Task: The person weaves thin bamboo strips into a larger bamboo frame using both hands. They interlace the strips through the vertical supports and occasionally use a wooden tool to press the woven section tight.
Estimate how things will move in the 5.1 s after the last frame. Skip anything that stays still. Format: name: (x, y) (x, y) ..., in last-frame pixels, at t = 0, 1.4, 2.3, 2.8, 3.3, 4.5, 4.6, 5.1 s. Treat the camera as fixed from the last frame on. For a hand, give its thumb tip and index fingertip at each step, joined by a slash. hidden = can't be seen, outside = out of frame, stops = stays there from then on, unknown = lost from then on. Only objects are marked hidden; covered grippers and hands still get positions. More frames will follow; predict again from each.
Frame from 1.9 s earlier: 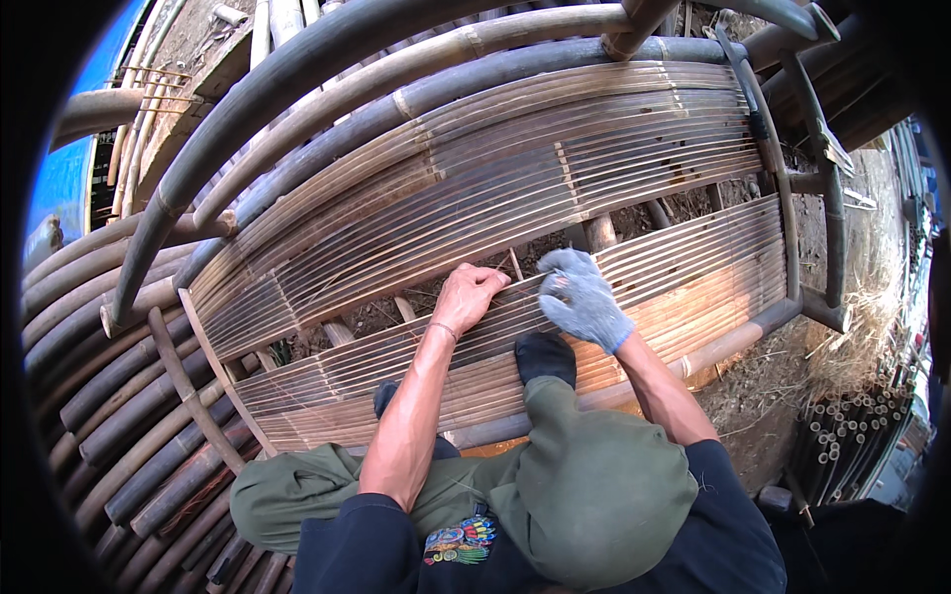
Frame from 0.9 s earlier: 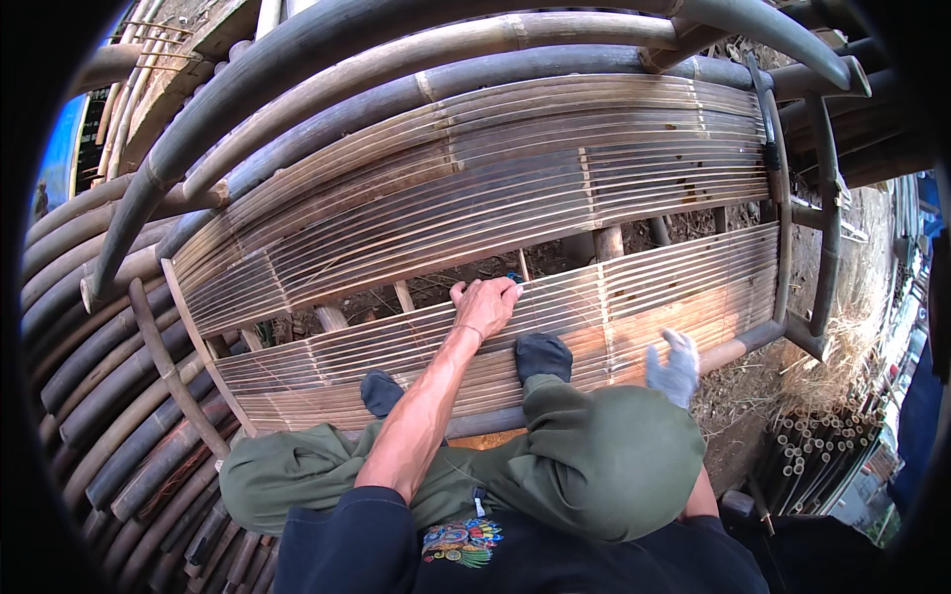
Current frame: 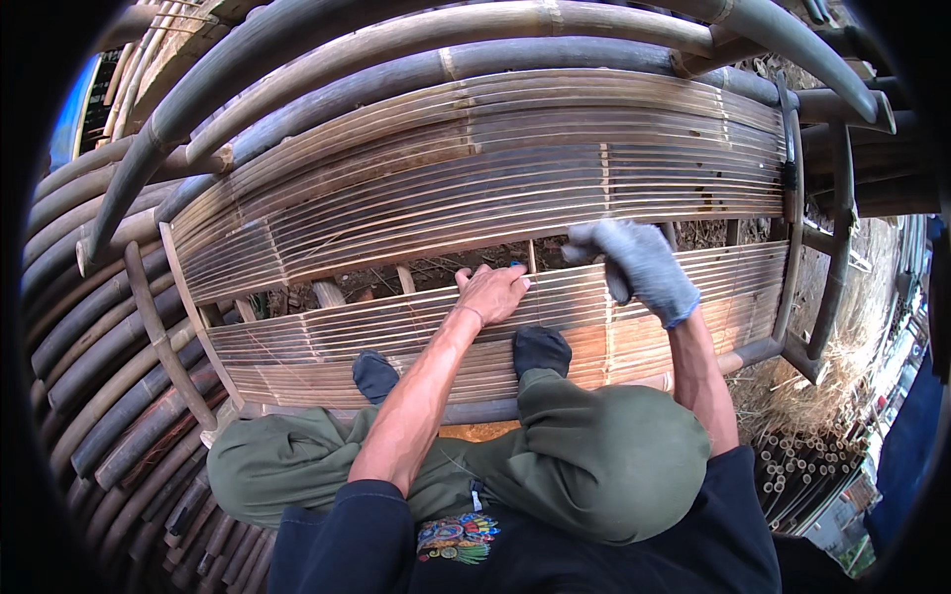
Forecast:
thin reddish-brown binding strip: hidden hidden (443, 289) (412, 317) (457, 337) (422, 309) (443, 325) (438, 301)
left hand: (527, 280)/(523, 277) (419, 323)/(423, 317) (425, 300)/(424, 289) (416, 306)/(412, 298) (428, 325)/(434, 292) (416, 308)/(415, 302) (413, 298)/(411, 282) (415, 292)/(415, 300)
right hand: (614, 233)/(603, 267) (611, 301)/(612, 284) (446, 292)/(457, 301) (399, 354)/(396, 344) (474, 363)/(475, 355) (424, 332)/(428, 318) (482, 400)/(493, 397) (452, 332)/(473, 314)

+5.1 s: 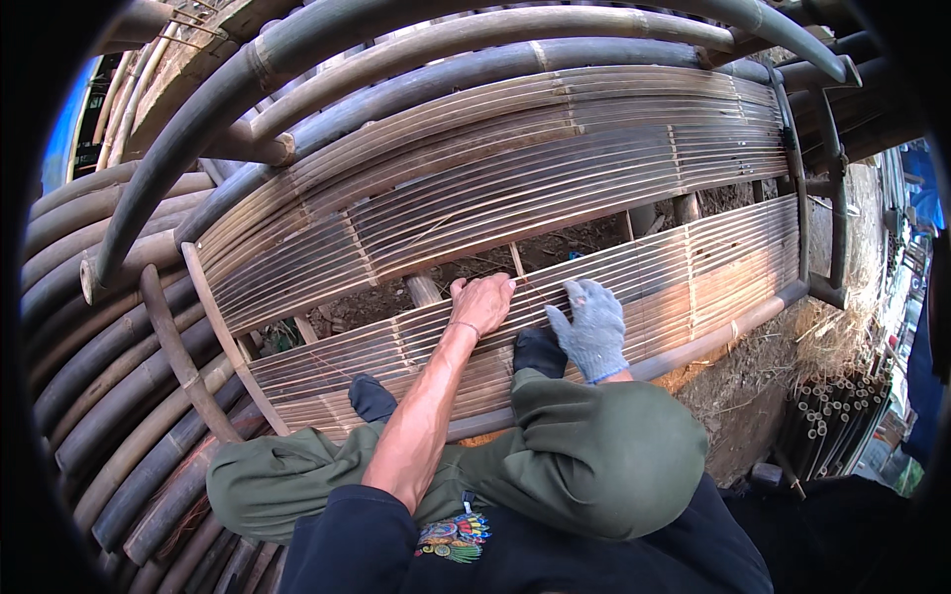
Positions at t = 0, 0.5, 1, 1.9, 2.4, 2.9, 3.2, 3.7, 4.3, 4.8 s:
thin reddish-brown binding strip: (325, 365) (325, 365) (325, 365) (325, 365) (325, 365) (325, 365) (325, 365) (327, 356) (278, 378) (344, 395)
left hand: (508, 281)/(504, 292) (512, 286)/(512, 287) (514, 280)/(510, 296) (616, 269)/(619, 264) (352, 243)/(337, 235) (292, 358)/(274, 346) (295, 356)/(284, 352) (330, 368)/(323, 349) (338, 395)/(324, 397) (350, 391)/(334, 389)
right hand: (557, 312)/(574, 290) (545, 315)/(556, 326) (566, 294)/(575, 302) (615, 331)/(603, 332) (740, 314)/(755, 297) (383, 346)/(392, 334) (358, 363)/(368, 353) (341, 361)/(350, 360) (319, 376)/(327, 389) (374, 402)/(390, 406)

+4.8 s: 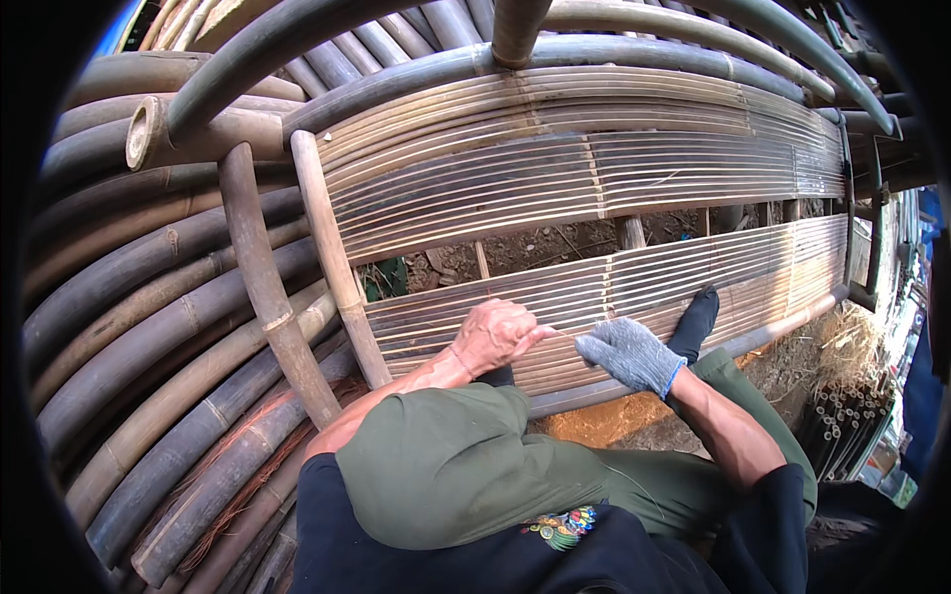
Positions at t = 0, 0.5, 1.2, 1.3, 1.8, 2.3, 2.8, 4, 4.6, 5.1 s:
thin reddish-brown binding strip: (568, 331) (516, 267) (474, 301) (477, 298) (562, 307) (532, 289) (501, 286) (569, 249) hidden hidden
long flat bamboo slat: (661, 208) (661, 208) (661, 208) (661, 208) (661, 208) (661, 208) (661, 208) (661, 208) (667, 217) (657, 239)
left hand: (550, 333)/(521, 332) (394, 281)/(413, 275) (479, 270)/(479, 265) (469, 271)/(466, 270) (472, 278)/(469, 268) (479, 286)/(474, 292) (483, 289)/(479, 272) (468, 279)/(463, 265) (439, 257)/(428, 256) (463, 275)/(452, 278)
right hand: (589, 342)/(598, 350) (717, 234)/(720, 243) (498, 271)/(499, 266) (492, 269)/(497, 260) (759, 406)/(769, 403) (704, 318)/(702, 269) (518, 279)/(519, 275) (556, 295)/(563, 295) (608, 212)/(593, 230) (610, 229)/(608, 251)

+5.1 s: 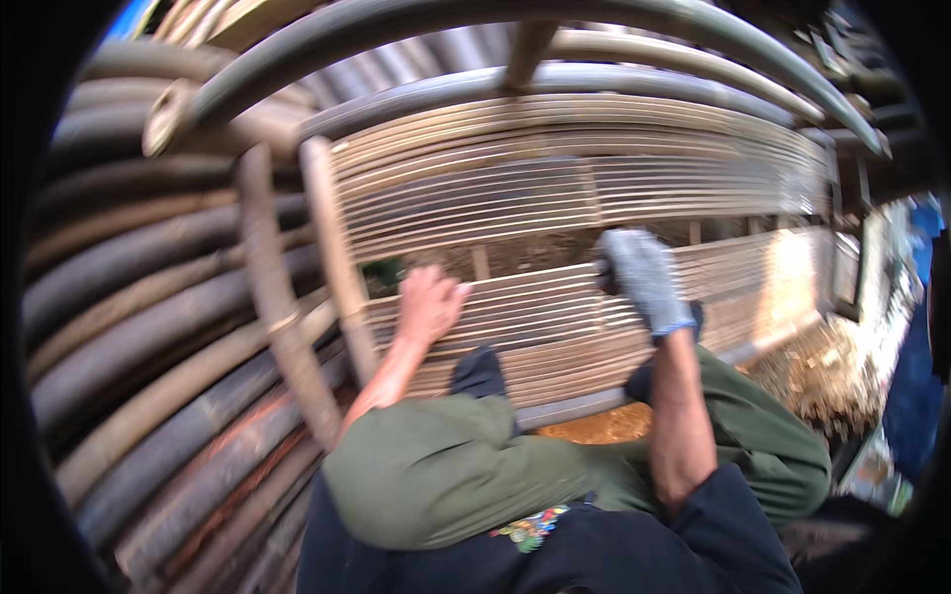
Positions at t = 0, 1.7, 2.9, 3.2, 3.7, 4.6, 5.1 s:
thin reddish-brown binding strip: hidden (593, 242) (586, 257) (492, 253) (543, 244) (483, 292) (650, 362)
left hand: (461, 289)/(450, 291) (454, 282)/(461, 274) (472, 280)/(467, 281) (483, 262)/(488, 257) (414, 288)/(419, 284) (476, 293)/(478, 300) (487, 299)/(479, 282)
right hand: (602, 245)/(600, 266) (852, 206)/(851, 197) (719, 230)/(710, 205) (484, 316)/(495, 220) (675, 197)/(677, 205) (485, 312)/(484, 292) (823, 452)/(825, 448)

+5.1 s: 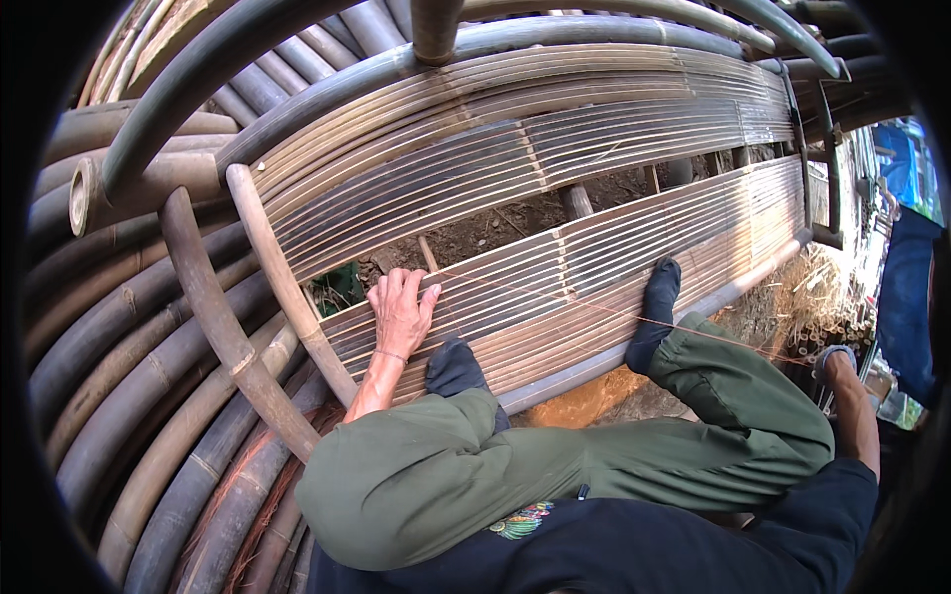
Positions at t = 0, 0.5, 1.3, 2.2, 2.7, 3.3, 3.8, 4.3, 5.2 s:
thin reddish-brown binding strip: (624, 313) (531, 286) (437, 277) (415, 256) (444, 250) (439, 258) (433, 283) (429, 277) (436, 273)
long flat bamboo slat: (617, 209) (609, 208) (593, 211) stops
left hand: (437, 292)/(424, 275) (426, 294)/(415, 280) (442, 306)/(422, 273) (385, 273)/(384, 248) (438, 257)/(440, 253) (428, 273)/(430, 266) (440, 281)/(445, 277) (428, 281)/(434, 279) (433, 277)/(429, 266)
right hand: (819, 375)/(820, 371) (639, 296)/(629, 268) (449, 287)/(456, 284) (425, 250)/(437, 254) (464, 264)/(463, 211) (451, 240)/(455, 234) (440, 300)/(446, 296) (440, 284)/(427, 264) (439, 273)/(450, 273)

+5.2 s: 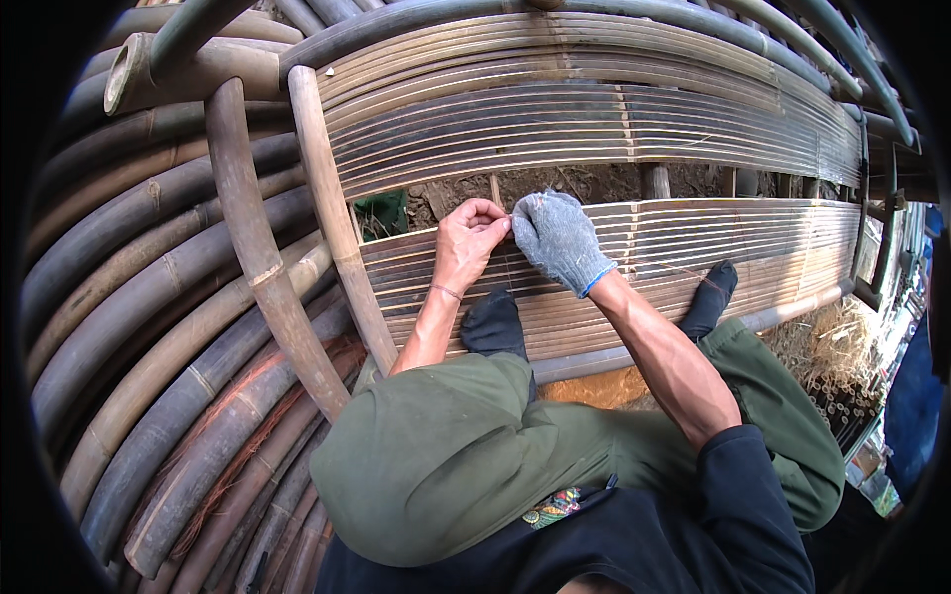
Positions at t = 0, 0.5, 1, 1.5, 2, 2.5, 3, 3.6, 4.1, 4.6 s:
thin reddish-brown binding strip: (510, 218) (522, 215) (505, 221) (520, 209) (516, 237) (512, 254) (516, 238) (510, 267) (504, 230) (513, 248)
left hand: (506, 222)/(504, 210) (505, 223)/(507, 222) (499, 220)/(504, 219) (501, 222)/(505, 224) (487, 224)/(502, 183) (580, 356)/(587, 350) (498, 239)/(508, 206) (599, 372)/(600, 361) (489, 222)/(487, 202) (489, 220)/(486, 215)
right hand: (515, 219)/(524, 223) (529, 215)/(530, 209) (511, 228)/(516, 220) (532, 231)/(547, 214) (537, 260)/(547, 269) (507, 257)/(518, 263) (526, 249)/(542, 256) (492, 237)/(505, 256) (567, 141)/(544, 186) (542, 271)/(553, 280)

